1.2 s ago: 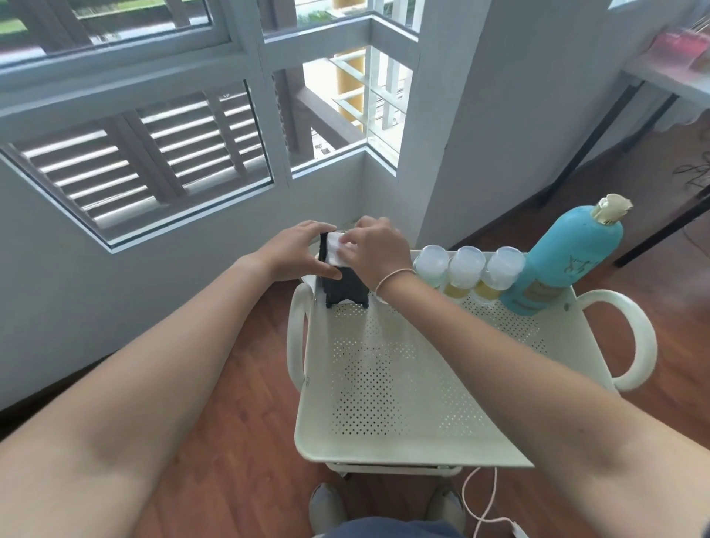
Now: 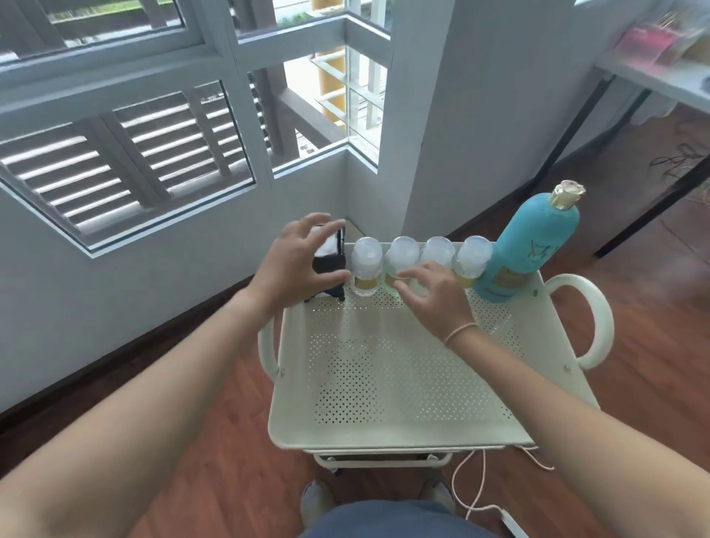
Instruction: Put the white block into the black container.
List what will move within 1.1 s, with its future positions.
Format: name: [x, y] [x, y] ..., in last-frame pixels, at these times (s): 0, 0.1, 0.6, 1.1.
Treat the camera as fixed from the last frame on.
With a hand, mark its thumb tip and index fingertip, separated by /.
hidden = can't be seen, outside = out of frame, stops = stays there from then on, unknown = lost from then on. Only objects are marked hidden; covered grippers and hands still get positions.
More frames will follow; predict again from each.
left hand: [350, 274]/[343, 219] [363, 294]/[358, 247] [331, 251]/[326, 244] [335, 260]/[329, 237]
right hand: [397, 284]/[398, 278] [412, 309]/[415, 297] [434, 351]/[435, 336] [434, 360]/[434, 349]

